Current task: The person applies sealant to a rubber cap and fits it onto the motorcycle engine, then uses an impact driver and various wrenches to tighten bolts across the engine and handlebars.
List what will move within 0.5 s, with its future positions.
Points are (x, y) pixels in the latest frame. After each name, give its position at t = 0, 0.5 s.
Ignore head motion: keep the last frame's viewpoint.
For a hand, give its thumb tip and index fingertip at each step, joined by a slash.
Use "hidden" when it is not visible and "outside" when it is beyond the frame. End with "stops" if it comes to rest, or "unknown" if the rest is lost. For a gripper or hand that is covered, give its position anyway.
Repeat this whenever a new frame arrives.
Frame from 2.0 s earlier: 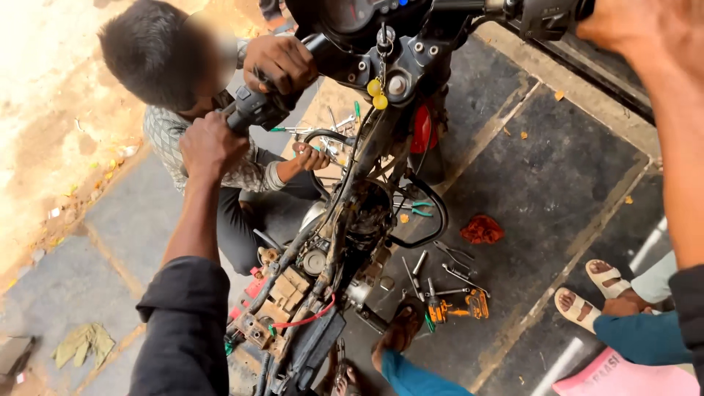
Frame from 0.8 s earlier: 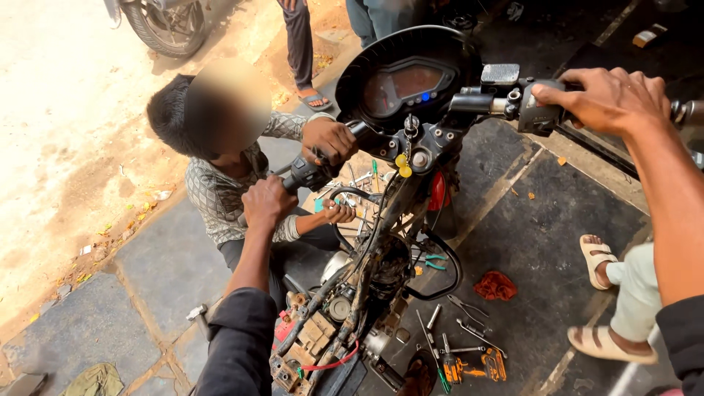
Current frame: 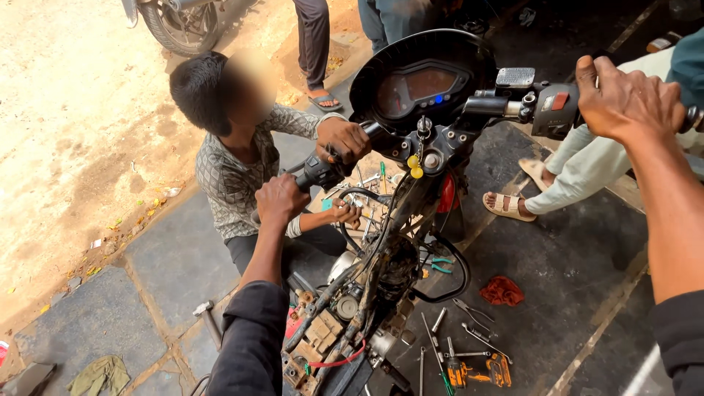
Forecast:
right hand: (581, 69)/(596, 84) (588, 73)/(604, 110)

